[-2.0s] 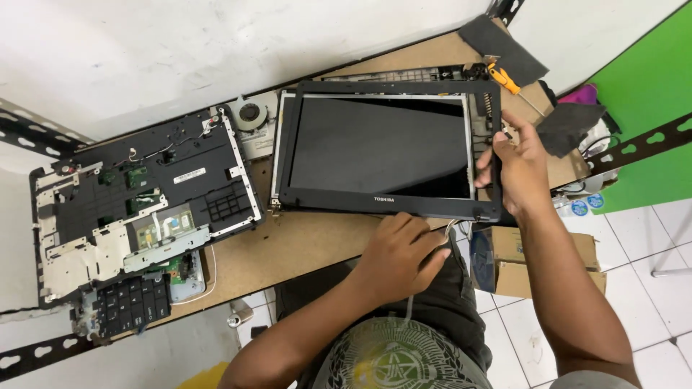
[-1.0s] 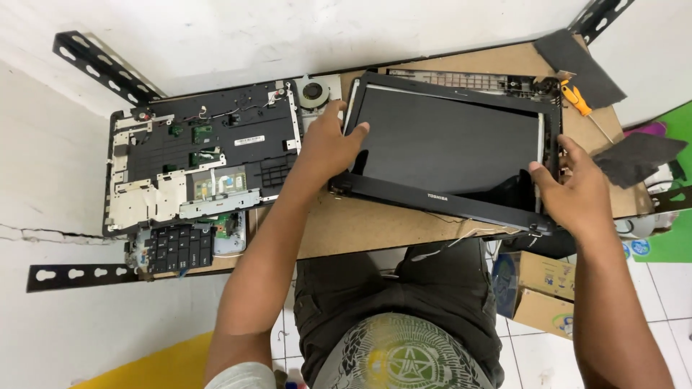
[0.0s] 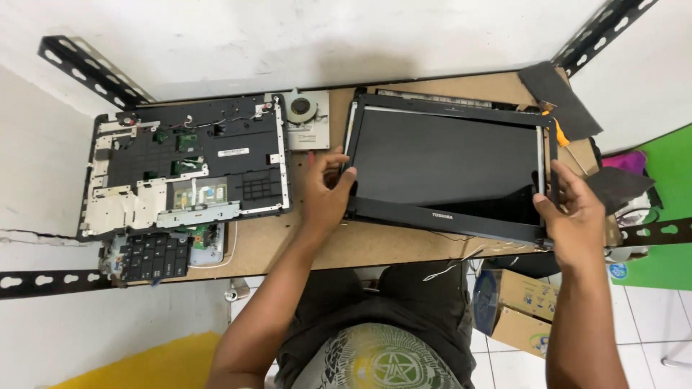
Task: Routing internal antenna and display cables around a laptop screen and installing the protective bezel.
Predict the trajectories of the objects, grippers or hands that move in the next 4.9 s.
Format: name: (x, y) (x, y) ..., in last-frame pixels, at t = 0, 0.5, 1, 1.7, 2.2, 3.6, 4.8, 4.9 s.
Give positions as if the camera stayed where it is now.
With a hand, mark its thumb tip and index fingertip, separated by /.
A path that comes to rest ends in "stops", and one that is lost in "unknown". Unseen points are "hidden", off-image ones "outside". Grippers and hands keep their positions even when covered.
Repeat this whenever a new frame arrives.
Toshiba laptop screen with black bezel: (449, 165) (452, 167) (458, 167) (445, 167) (438, 168) (440, 174) stops
left hand: (352, 169)/(350, 161) (340, 168)/(348, 164) (336, 164)/(348, 163) (343, 171)/(343, 161) (343, 182)/(341, 159) (328, 175)/(336, 163) (338, 202)/(338, 175) (338, 203)/(341, 177)
right hand: (536, 196)/(554, 162) (539, 194)/(555, 165) (541, 202)/(566, 168) (535, 212)/(554, 167) (531, 212)/(550, 166) (541, 192)/(549, 174) (529, 191)/(543, 164) (530, 191)/(543, 165)

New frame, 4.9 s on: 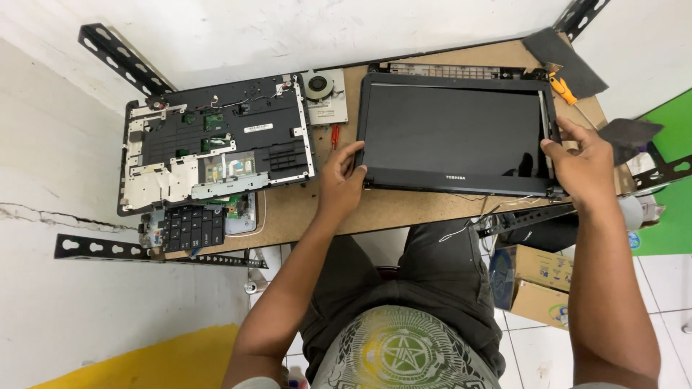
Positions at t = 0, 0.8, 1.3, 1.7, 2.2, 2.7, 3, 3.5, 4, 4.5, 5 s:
left hand: (364, 167)/(365, 142) (362, 171)/(368, 160) (360, 170)/(366, 164) (360, 174)/(371, 153) (374, 170)/(374, 174) (376, 173)/(371, 177) (394, 184)/(379, 181) (395, 188)/(379, 185) (401, 189)/(382, 186) (402, 189)/(392, 173) (401, 189)/(392, 169)
right hand: (547, 142)/(558, 117) (551, 147)/(560, 118) (549, 144)/(555, 120) (548, 144)/(556, 122) (547, 144)/(557, 124) (550, 142)/(559, 119) (547, 146)/(565, 122) (555, 166)/(557, 164) (557, 163)/(555, 167) (561, 160)/(555, 166) (559, 162)/(560, 160)

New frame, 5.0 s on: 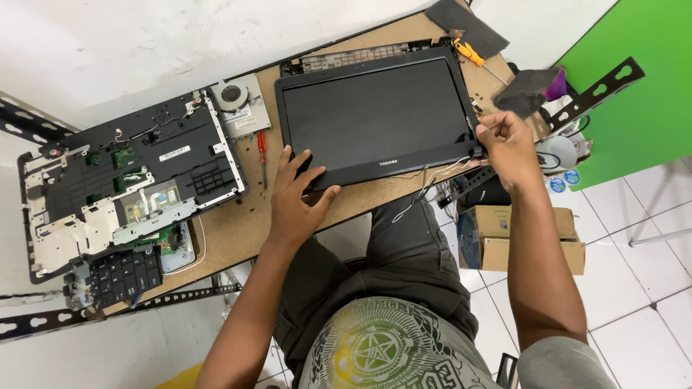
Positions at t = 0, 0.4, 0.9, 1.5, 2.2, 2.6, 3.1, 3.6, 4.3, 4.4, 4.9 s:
gray display cable: hidden hidden hidden hidden hidden (432, 181) (414, 185) (375, 224) (353, 228) stops
left hand: (338, 186)/(325, 168) (339, 187)/(326, 170) (338, 187)/(326, 171) (340, 187)/(328, 172) (339, 187)/(326, 171) (334, 193)/(326, 167) (316, 196)/(313, 185) (315, 190)/(314, 181) (316, 200)/(310, 184) (311, 196)/(309, 185) (308, 191)/(307, 179)
right hand: (481, 125)/(483, 123) (479, 130)/(481, 123) (481, 133)/(480, 121) (468, 161)/(489, 140) (485, 143)/(485, 135) (457, 171)/(449, 166) (417, 180)/(415, 178) (371, 221)/(368, 222) (335, 225)/(336, 229) stops

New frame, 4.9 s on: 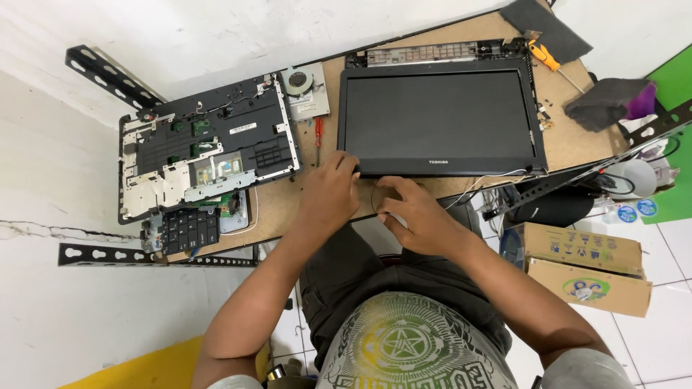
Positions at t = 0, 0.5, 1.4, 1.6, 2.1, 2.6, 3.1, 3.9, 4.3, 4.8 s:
Toshiba laptop screen with black bezel: (438, 117) (438, 117) (437, 118) (437, 118) (436, 118) (436, 118) (435, 117) (433, 118) (429, 120) (423, 124)
gray display cable: (394, 218) (387, 226) (374, 239) (376, 237) (373, 236) (361, 238) (361, 242) (383, 191) (365, 180) (352, 181)
left hand: (355, 175)/(356, 164) (356, 173)/(354, 160) (351, 177)/(354, 161) (349, 177)/(356, 162) (348, 178)/(361, 168) (353, 178)/(352, 175) (353, 180)/(352, 175) (349, 173)/(351, 175) (345, 173)/(350, 177) (340, 177)/(348, 180)
right hand: (380, 211)/(381, 217) (371, 224)/(374, 231) (357, 241)/(371, 250) (361, 240)/(373, 251) (354, 238)/(364, 248) (344, 238)/(351, 246) (340, 241)/(345, 245) (383, 192)/(392, 172) (369, 181)/(367, 182) (352, 183)/(351, 187)

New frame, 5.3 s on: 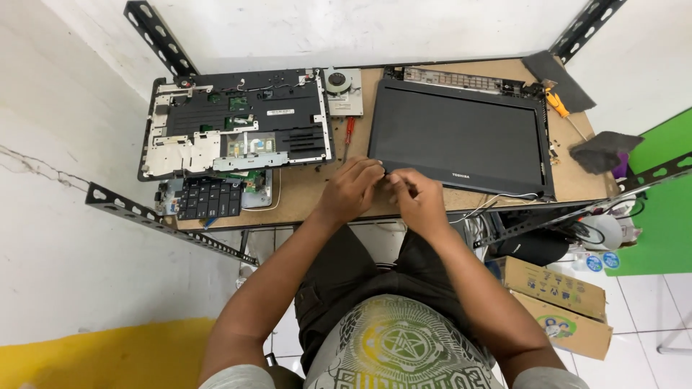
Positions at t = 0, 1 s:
right hand: (393, 174)/(386, 178) (398, 192)/(392, 186)

